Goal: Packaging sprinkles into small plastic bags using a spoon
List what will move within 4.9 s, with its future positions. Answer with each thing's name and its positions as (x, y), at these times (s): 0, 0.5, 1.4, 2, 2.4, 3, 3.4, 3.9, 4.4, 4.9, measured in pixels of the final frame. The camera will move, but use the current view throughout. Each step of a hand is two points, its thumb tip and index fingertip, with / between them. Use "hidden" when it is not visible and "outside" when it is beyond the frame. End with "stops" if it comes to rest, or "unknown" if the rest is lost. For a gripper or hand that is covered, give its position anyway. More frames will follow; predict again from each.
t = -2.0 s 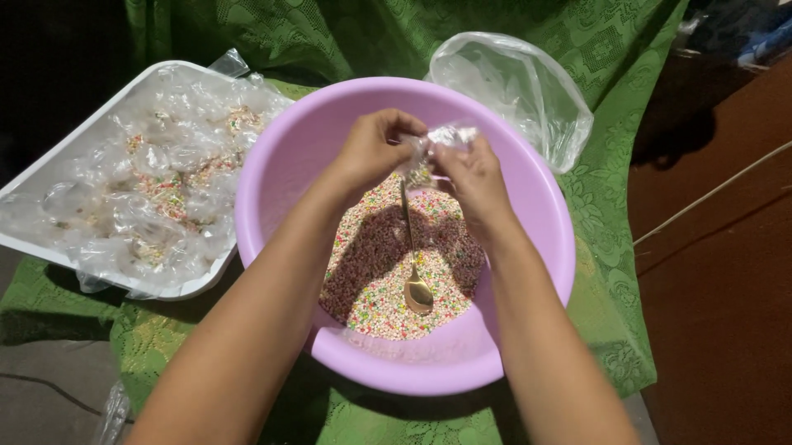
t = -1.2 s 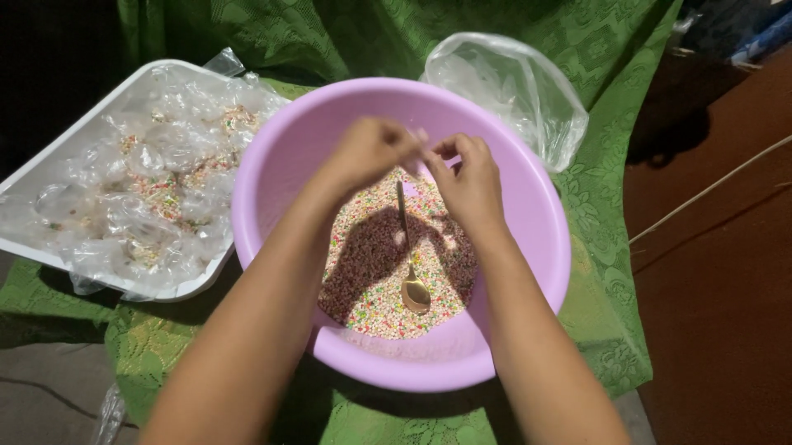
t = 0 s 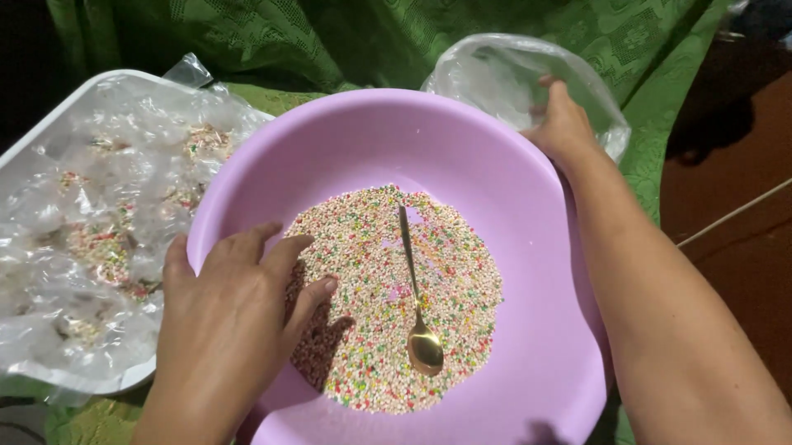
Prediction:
gold long-handled spoon: (415, 294) (415, 294) (415, 294) (415, 294) (415, 294) (415, 294) (431, 294) (439, 297) (444, 235) (540, 176)
small clear plastic bag: hidden (564, 88) (406, 164) (350, 134) (418, 208) (403, 180) (409, 174) (406, 160) (395, 184) (389, 198)
small clear plastic bag: hidden hidden (395, 298) (388, 243) (384, 305) (390, 355) stops
left hand: (326, 284)/(297, 251) (325, 277)/(294, 252) (406, 138)/(432, 172) (340, 133)/(358, 126) (412, 230)/(382, 216) (427, 175)/(418, 164) (431, 155)/(424, 164) (403, 140)/(412, 153) (401, 152)/(398, 187) (412, 173)/(398, 210)
right hand: (517, 139)/(539, 85) (562, 75)/(553, 70) (457, 185)/(461, 179) (463, 184)/(469, 179) (484, 177)/(489, 155) (419, 245)/(429, 235) (403, 273)/(415, 247) (418, 262)/(419, 263) (460, 206)/(448, 211) (571, 155)/(550, 159)

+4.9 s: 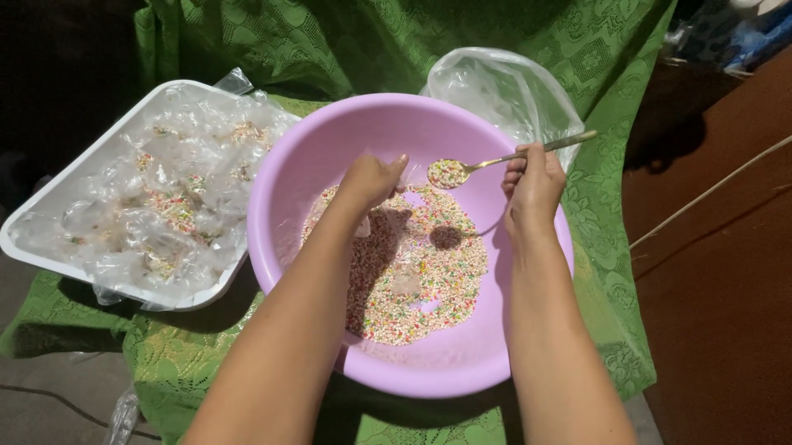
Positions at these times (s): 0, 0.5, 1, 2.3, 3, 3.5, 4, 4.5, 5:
gold long-handled spoon: (510, 157) (505, 149) (564, 137) (491, 142) (527, 140) (527, 141) (458, 199) (480, 169) (476, 170)
small clear plastic bag: (394, 183) (401, 189) (418, 174) (427, 172) (431, 203) (423, 212) (413, 139) (421, 175) (433, 169)
left hand: (413, 162)/(401, 194) (409, 166)/(409, 196) (408, 131)/(419, 162) (441, 122)/(447, 126) (450, 237)/(441, 209) (472, 202)/(471, 195) (403, 123)/(403, 112) (429, 166)/(428, 150) (445, 176)/(442, 167)
right hand: (536, 145)/(521, 149) (526, 137)/(510, 143) (590, 135)/(566, 131) (465, 131)/(466, 128) (497, 121)/(500, 128) (507, 115)/(501, 132) (429, 185)/(429, 183) (442, 151)/(458, 149) (448, 162)/(453, 159)

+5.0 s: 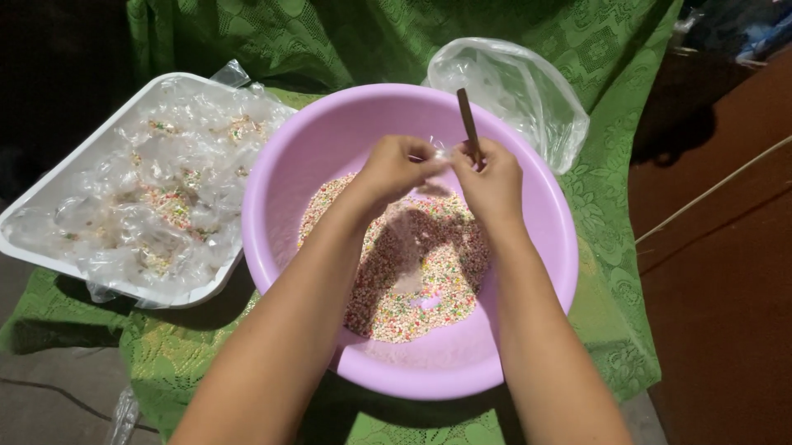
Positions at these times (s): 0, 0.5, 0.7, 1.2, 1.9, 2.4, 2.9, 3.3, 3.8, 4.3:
gold long-handled spoon: (479, 164) (483, 163) (484, 162) (467, 180) (481, 189) (475, 182) (479, 177) (453, 194) (464, 170) (521, 144)
small clear plastic bag: (436, 163) (299, 39) (178, 48) (172, 133) stops
small clear plastic bag: (408, 260) (408, 260) (408, 260) (359, 195) (399, 209) (407, 208) (390, 211) (393, 216) (410, 185) (398, 168)
left hand: (448, 171)/(444, 161) (285, 5)/outside (176, 45)/(158, 33) (347, 186)/(347, 180) (426, 175)/(415, 182) (435, 193)/(423, 183) (422, 158)/(419, 156) (421, 149)/(417, 149) (403, 118)/(399, 161) (395, 131)/(389, 175)
right hand: (450, 157)/(456, 153) (464, 136)/(455, 146) (467, 135)/(455, 145) (447, 160)/(442, 172) (461, 141)/(458, 163) (438, 166)/(447, 158) (475, 144)/(461, 153) (451, 174)/(441, 189) (484, 154)/(466, 165) (551, 133)/(532, 137)

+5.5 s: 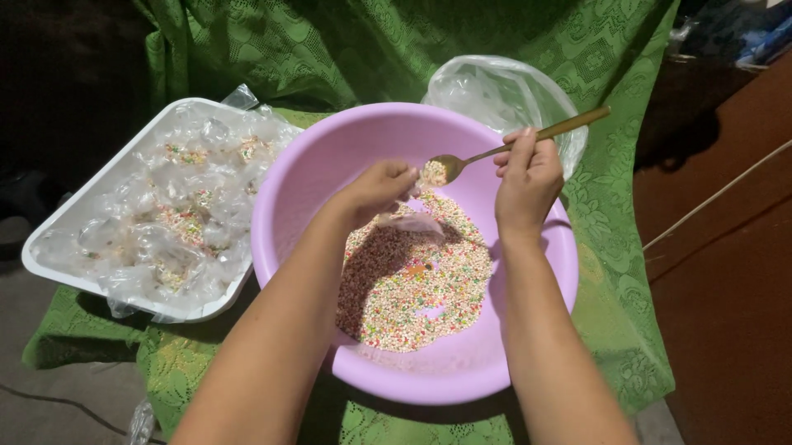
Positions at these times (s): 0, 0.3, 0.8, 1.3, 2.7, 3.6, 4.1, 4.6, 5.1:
gold long-handled spoon: (514, 146) (509, 145) (522, 150) (474, 175) (507, 141) (490, 160) (504, 146) (513, 134) (459, 170)
small clear plastic bag: (415, 213) (416, 214) (412, 205) (409, 190) (396, 234) (396, 231) (388, 228) (394, 228) (403, 226)
left hand: (416, 173)/(419, 188) (417, 195)/(425, 177) (419, 168)/(431, 151) (421, 147)/(425, 141) (398, 138)/(397, 192) (387, 128)/(390, 180) (384, 134)/(387, 182) (383, 133)/(394, 177) (398, 125)/(402, 175)
right hand: (529, 131)/(506, 144) (520, 131)/(498, 145) (541, 135)/(515, 149) (482, 159)/(473, 182) (528, 128)/(502, 137) (509, 154)/(498, 156) (523, 136)/(511, 139) (536, 123)/(509, 128) (443, 150)/(433, 158)

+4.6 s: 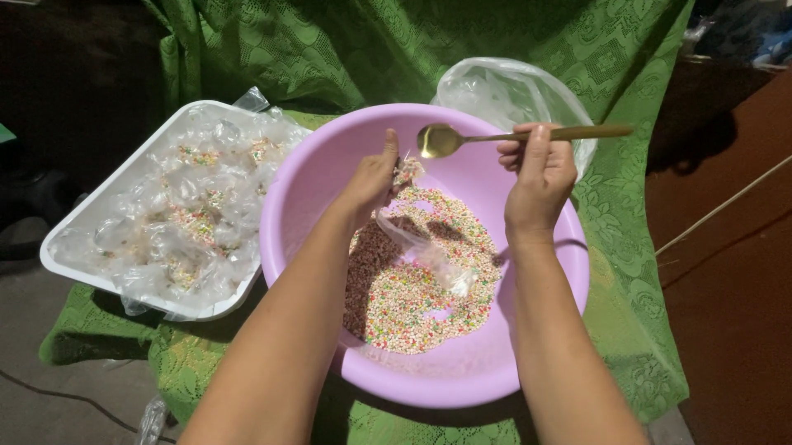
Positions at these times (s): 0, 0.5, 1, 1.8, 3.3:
gold long-handled spoon: (522, 136) (468, 171) (478, 171) (495, 169) (431, 200)
small clear plastic bag: (402, 230) (411, 228) (437, 225) (431, 216) (393, 219)
left hand: (392, 135)/(402, 178) (407, 127)/(411, 176) (443, 150)/(446, 163) (443, 172)/(439, 170) (405, 122)/(391, 167)
right hand: (545, 125)/(518, 130) (451, 151)/(441, 160) (450, 161)/(450, 153) (458, 159)/(465, 145) (442, 187)/(425, 198)

